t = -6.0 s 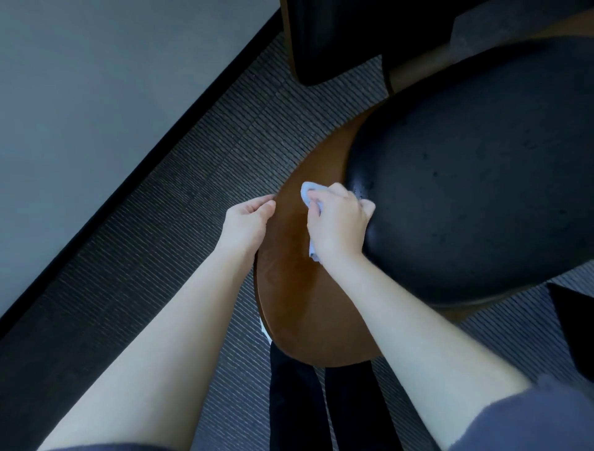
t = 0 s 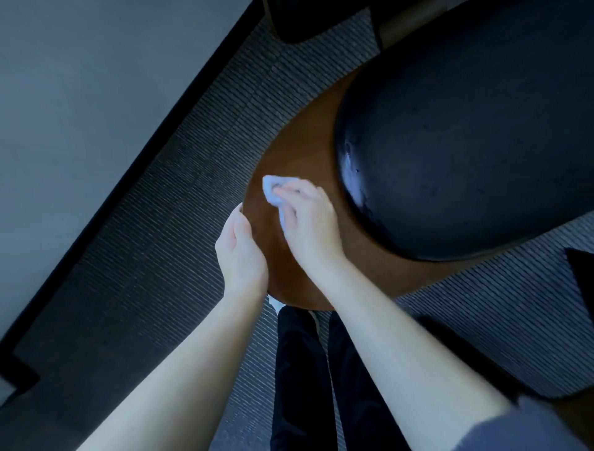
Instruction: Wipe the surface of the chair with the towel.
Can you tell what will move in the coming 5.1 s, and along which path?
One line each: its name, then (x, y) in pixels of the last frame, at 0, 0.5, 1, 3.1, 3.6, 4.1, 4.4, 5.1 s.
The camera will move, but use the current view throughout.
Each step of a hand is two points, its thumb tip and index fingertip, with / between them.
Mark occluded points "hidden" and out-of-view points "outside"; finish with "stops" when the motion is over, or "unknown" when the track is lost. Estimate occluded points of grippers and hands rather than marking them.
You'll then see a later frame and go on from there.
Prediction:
small light blue towel: hidden hidden (302, 250) (264, 197) (280, 184) (294, 172) (295, 232) (305, 261)

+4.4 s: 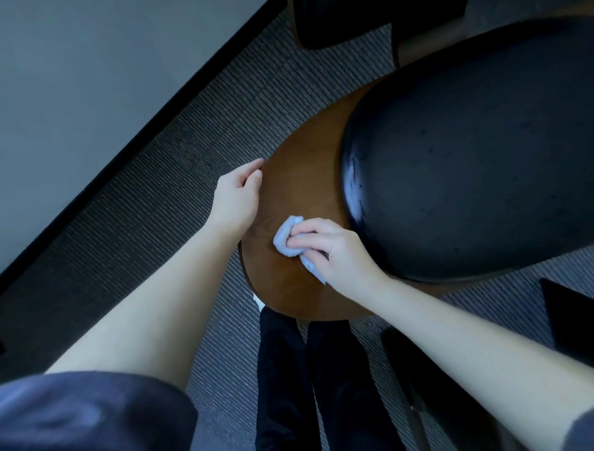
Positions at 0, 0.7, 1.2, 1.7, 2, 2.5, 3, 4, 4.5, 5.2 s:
small light blue towel: (291, 239) (298, 269) (350, 281) (417, 291) (332, 284) (327, 251) (329, 237) (305, 196) (326, 173) (330, 128)
left hand: (257, 171)/(262, 159) (244, 191)/(249, 173) (238, 204)/(245, 182) (238, 202)/(242, 181) (236, 203)/(241, 182) (235, 203)/(242, 182) (236, 204)/(241, 183) (238, 201)/(244, 182) (256, 170)/(262, 154) (291, 130)/(304, 123)
right hand: (306, 246)/(290, 244) (316, 285)/(298, 274) (359, 300)/(347, 283) (419, 312)/(413, 293) (346, 301)/(332, 287) (342, 276)/(320, 254) (340, 263)/(321, 238) (317, 225)/(300, 221) (332, 198)/(323, 184) (313, 125)/(333, 101)

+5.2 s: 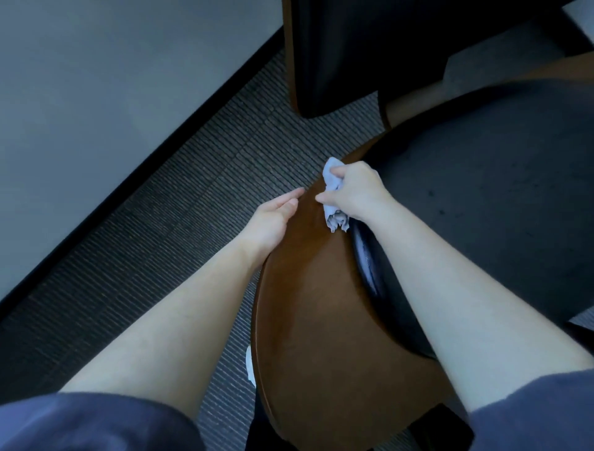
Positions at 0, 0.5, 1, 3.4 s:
small light blue towel: (334, 193) (340, 188) (348, 161) (393, 143)
left hand: (294, 202)/(306, 191) (295, 201)/(306, 190) (295, 202)/(306, 190) (348, 272)/(342, 227)
right hand: (317, 193)/(333, 165) (333, 197)/(336, 163) (344, 162)/(358, 147) (397, 144)/(394, 147)

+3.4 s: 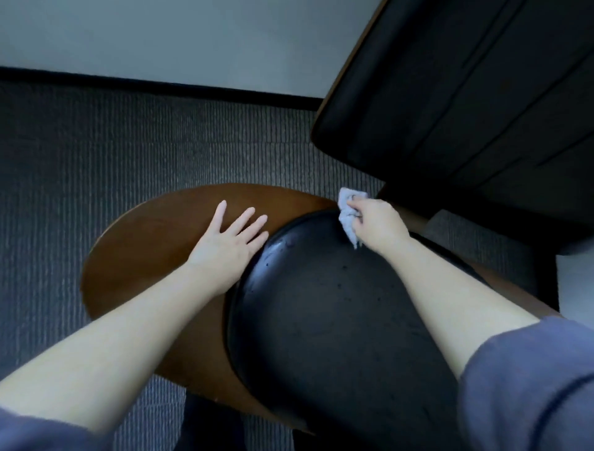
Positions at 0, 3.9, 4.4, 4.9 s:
small light blue towel: (351, 213) (295, 422) (327, 419) (335, 420)
left hand: (242, 253)/(268, 225) (228, 391)/(196, 356) (301, 405)/(300, 407) (317, 411)/(318, 389)
right hand: (351, 214)/(351, 217) (321, 416)/(294, 433) (346, 407)/(320, 396) (340, 409)/(328, 396)

